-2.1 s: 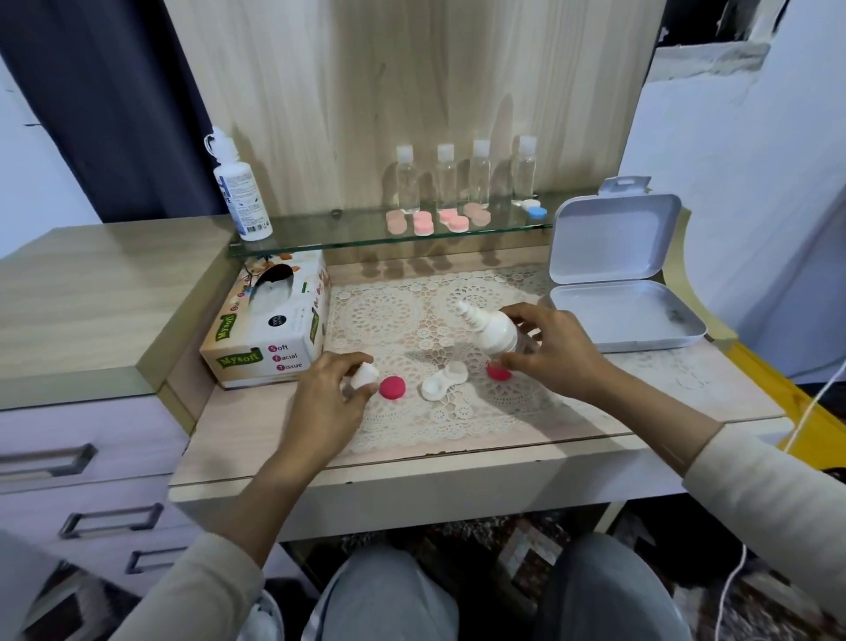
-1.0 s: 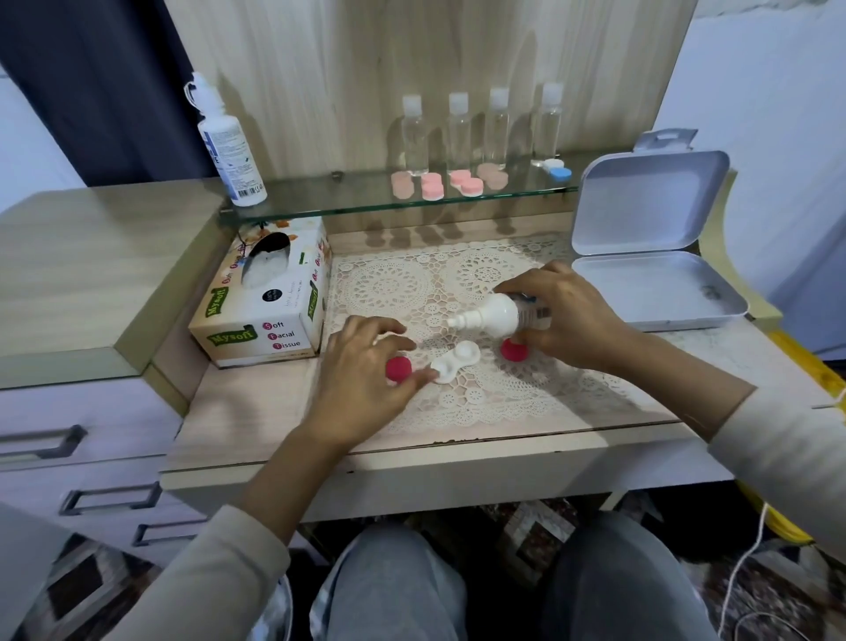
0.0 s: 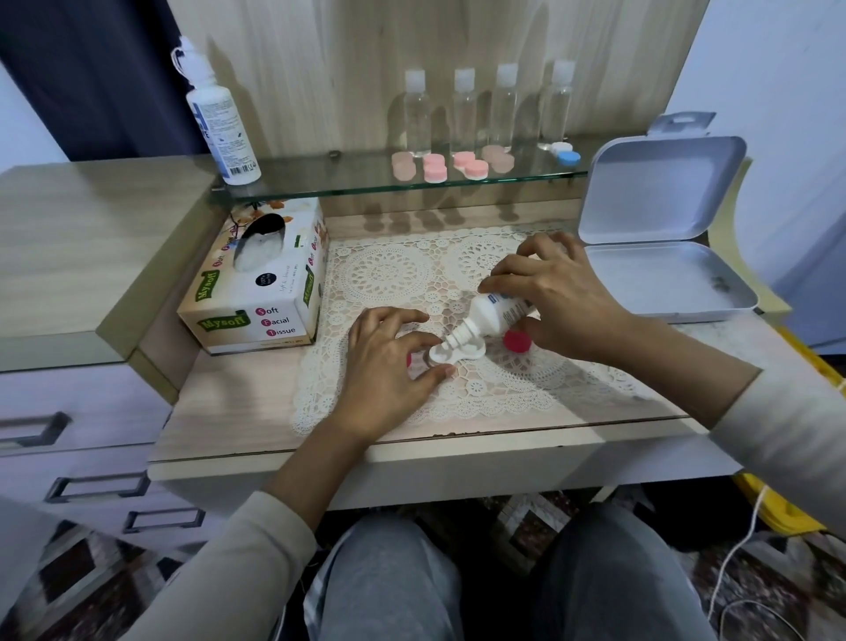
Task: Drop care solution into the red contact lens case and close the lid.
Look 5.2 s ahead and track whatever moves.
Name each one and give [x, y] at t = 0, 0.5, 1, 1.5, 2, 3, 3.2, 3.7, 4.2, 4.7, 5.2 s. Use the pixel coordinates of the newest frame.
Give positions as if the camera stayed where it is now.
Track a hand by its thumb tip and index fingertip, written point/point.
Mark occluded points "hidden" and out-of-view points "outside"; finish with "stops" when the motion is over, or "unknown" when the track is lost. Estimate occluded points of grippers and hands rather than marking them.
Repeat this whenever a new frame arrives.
small white solution bottle: [492, 315] [492, 314] [497, 317] [522, 309] [523, 310] [523, 310] [523, 311] [517, 307] [503, 346] stops
white bottle cap: hidden hidden hidden hidden hidden hidden hidden hidden [393, 303] [524, 273] [522, 284]
left hand: [456, 364]/[439, 338] [453, 362]/[438, 335] [453, 364]/[439, 337] [455, 364]/[437, 340] [455, 365]/[439, 342] [453, 363]/[437, 338] [455, 364]/[438, 340] [424, 325]/[421, 304] [403, 313]/[399, 282] [531, 288]/[536, 244] [520, 312]/[529, 231]
right hand: [520, 326]/[483, 285] [520, 324]/[482, 287] [511, 337]/[490, 288] [550, 320]/[518, 281] [545, 317]/[514, 280] [548, 315]/[519, 280] [530, 320]/[514, 270] [501, 327]/[515, 288] [487, 366]/[502, 320] stops

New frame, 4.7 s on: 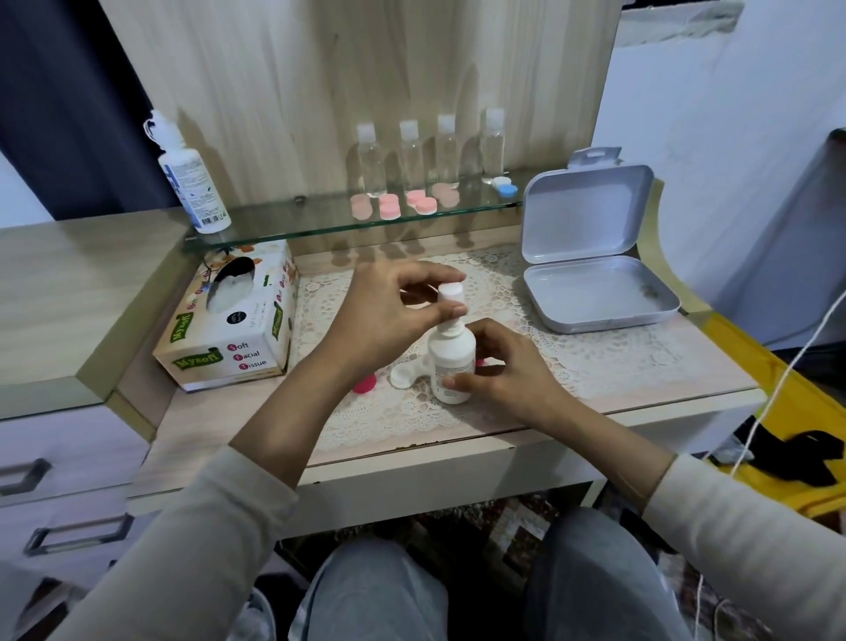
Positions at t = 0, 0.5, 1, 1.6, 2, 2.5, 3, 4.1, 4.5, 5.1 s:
small white solution bottle: [452, 361] [452, 361] [453, 361] [477, 329] [508, 268] [505, 274] stops
white bottle cap: [451, 295] [451, 304] [451, 304] [488, 267] [517, 216] [509, 226] stops
red lens case lid: [365, 383] [365, 383] [365, 383] [365, 383] [365, 383] [365, 383] [362, 380] [397, 373] stops
left hand: [466, 307]/[467, 269] [461, 329]/[460, 259] [480, 326]/[464, 267] [394, 326]/[389, 305] [352, 365]/[347, 348] [350, 369]/[347, 345] [373, 374]/[369, 352] [424, 384]/[408, 349] [421, 380]/[399, 342] [418, 380]/[404, 358]
right hand: [439, 380]/[451, 342] [439, 380]/[452, 342] [440, 380]/[453, 342] [466, 342]/[477, 307] [495, 273]/[514, 254] [491, 278]/[516, 253] [444, 359]/[445, 321] [426, 375]/[424, 352] stops

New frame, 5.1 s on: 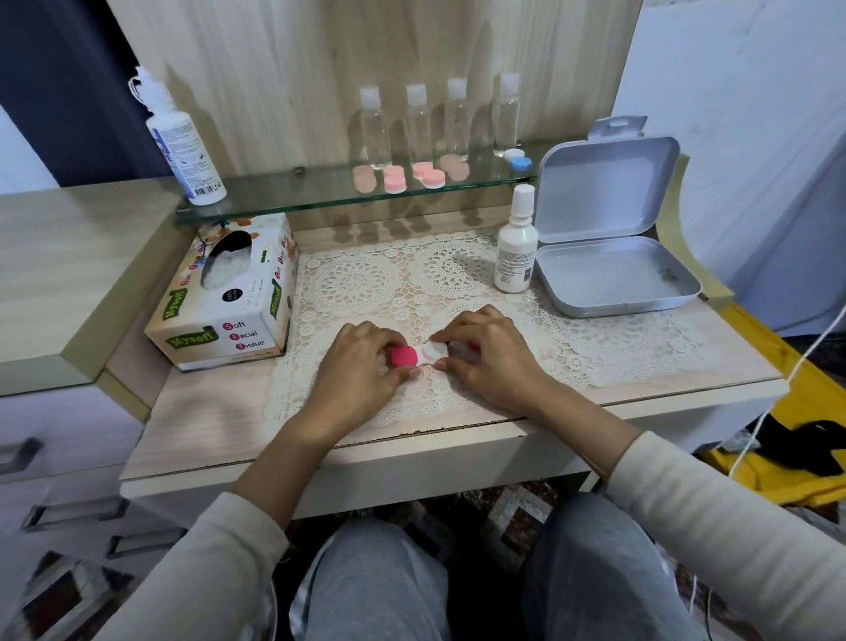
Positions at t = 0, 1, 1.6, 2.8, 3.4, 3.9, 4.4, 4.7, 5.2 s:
white lens case base: [420, 354] [420, 354] [422, 355] [420, 361] [420, 361] [421, 361] [421, 361] [430, 342] [472, 142]
red lens case lid: [402, 355] [403, 356] [402, 358] [403, 359] [404, 361] [404, 362] [404, 361] [413, 337] [459, 130]
red lens case lid: hidden hidden [471, 336] [433, 354] [434, 352] [434, 354] [435, 353] [445, 334] [482, 139]
left hand: [423, 364]/[408, 341] [420, 366]/[398, 346] [413, 366]/[403, 337] [415, 368]/[406, 339] [415, 371]/[407, 341] [418, 371]/[406, 343] [416, 368]/[407, 342] [414, 343]/[407, 320] [405, 295]/[391, 270]
right hand: [429, 358]/[429, 332] [430, 357]/[428, 322] [472, 339]/[458, 323] [435, 351]/[414, 340] [420, 362]/[446, 340] [432, 355]/[425, 347] [435, 362]/[427, 352] [442, 335]/[435, 328] [480, 144]/[486, 143]

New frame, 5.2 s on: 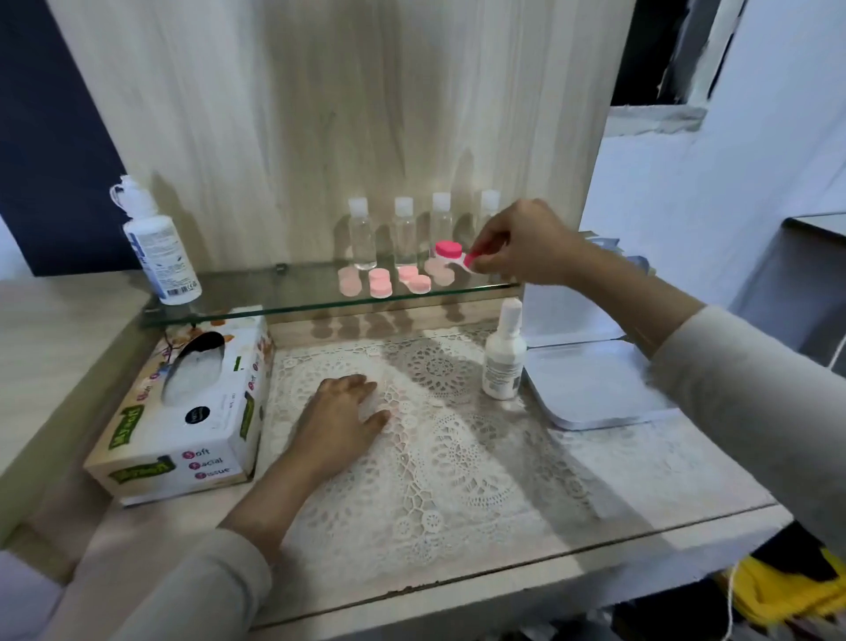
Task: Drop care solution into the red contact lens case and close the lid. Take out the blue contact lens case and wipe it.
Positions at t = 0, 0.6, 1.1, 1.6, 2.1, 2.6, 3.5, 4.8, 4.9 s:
red lens case lid: [448, 248] [463, 261] stops
clear lens case base: hidden hidden hidden hidden [463, 287] [421, 467] [407, 494] stops
blue lens case lid: [503, 271] [503, 271] [503, 271] [502, 269] [475, 348] [436, 458] [423, 484] stops
white lens case lid: hidden hidden hidden hidden [455, 281] [404, 467] [391, 504] [365, 524] [365, 524]
left hand: [390, 403]/[374, 373] [386, 404]/[375, 372] [386, 404]/[375, 372] [388, 404]/[376, 373] [386, 408]/[372, 380] [400, 485]/[396, 436] [414, 502]/[395, 455] [424, 508]/[397, 478] [419, 502]/[398, 480]
right hand: [468, 261]/[473, 259] [458, 269]/[483, 263] [496, 259]/[505, 247] [496, 262]/[512, 250] [468, 295]/[474, 286] [425, 461]/[415, 449] [410, 489]/[407, 466] [408, 497]/[420, 464] [409, 499]/[422, 468]

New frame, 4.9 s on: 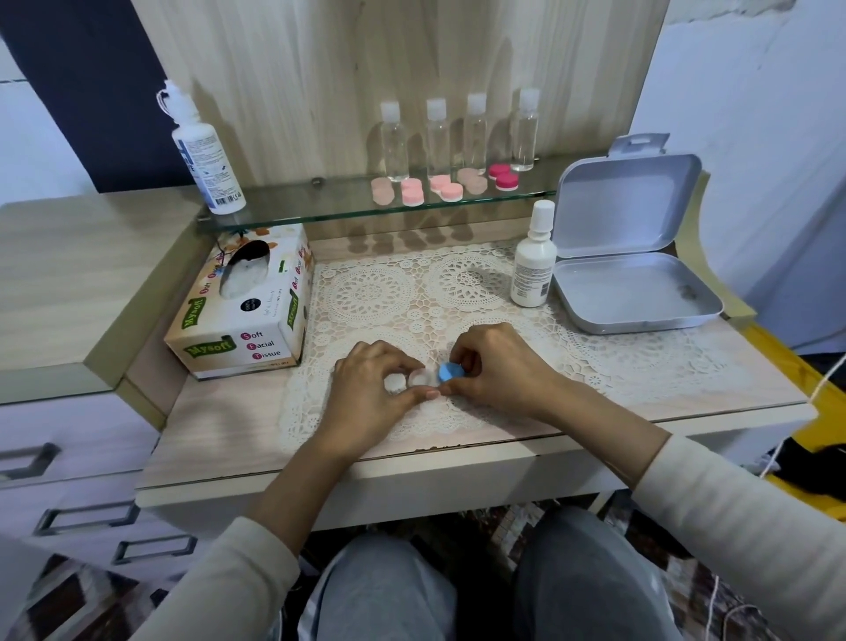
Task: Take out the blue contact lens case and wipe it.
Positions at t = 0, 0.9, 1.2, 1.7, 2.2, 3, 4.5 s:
clear lens case base: [434, 377] [434, 380] [435, 379] [434, 379] [432, 377] [448, 359] [623, 280]
blue lens case lid: [449, 371] [451, 377] [451, 373] [452, 373] [478, 364] hidden hidden
left hand: [445, 386]/[427, 370] [443, 384]/[427, 368] [443, 384]/[428, 365] [445, 385]/[427, 367] [440, 386]/[428, 362] [437, 363]/[425, 344] [535, 366]/[515, 320]
right hand: [436, 385]/[448, 361] [453, 378]/[426, 358] [438, 384]/[445, 364] [443, 383]/[435, 361] [475, 363]/[469, 342] [468, 360]/[464, 335] [654, 282]/[625, 277]

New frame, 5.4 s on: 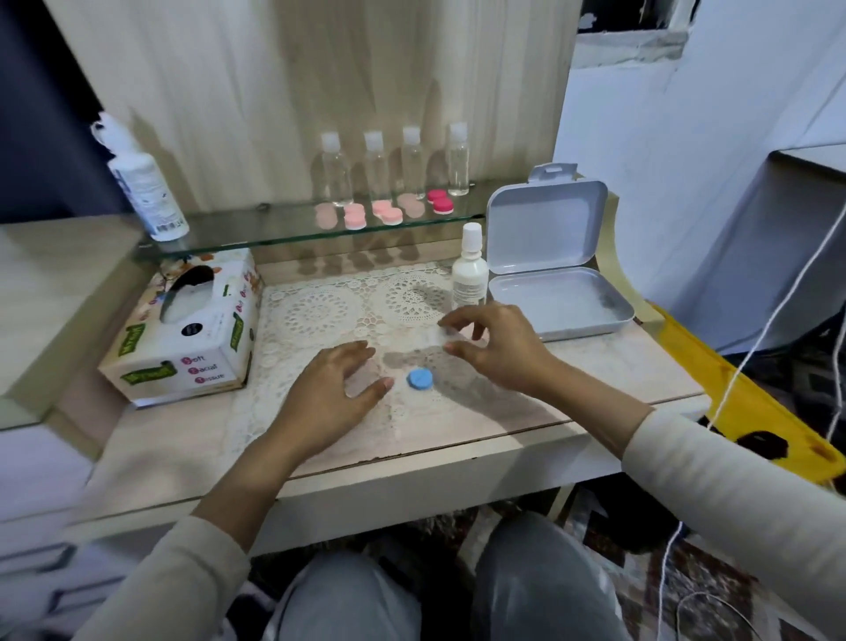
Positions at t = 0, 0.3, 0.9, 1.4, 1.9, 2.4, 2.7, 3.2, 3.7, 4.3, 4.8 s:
clear lens case base: [453, 330] [382, 376] [376, 389] stops
white tissue: [186, 300] [186, 300] [186, 300] [186, 300] [199, 293] [189, 294] [194, 295] [196, 295] [168, 287] [181, 239] [335, 368]
left hand: [393, 376]/[376, 341] [350, 414]/[325, 363] [319, 394]/[302, 348] [188, 297]/[192, 287] [188, 309]/[210, 305] [173, 276]/[184, 274] [192, 307]/[207, 298] [189, 300]/[196, 300] [187, 233]/[184, 225] [150, 203]/[146, 198] [322, 333]/[325, 324]
right hand: [442, 339]/[437, 315] [391, 373]/[387, 352] [387, 359]/[381, 353] [382, 335]/[363, 318] [382, 340]/[364, 320] [382, 342]/[364, 322] [382, 341]/[364, 321] [383, 340]/[365, 321] [378, 322]/[368, 303] [377, 327]/[369, 305] [336, 351]/[334, 317]

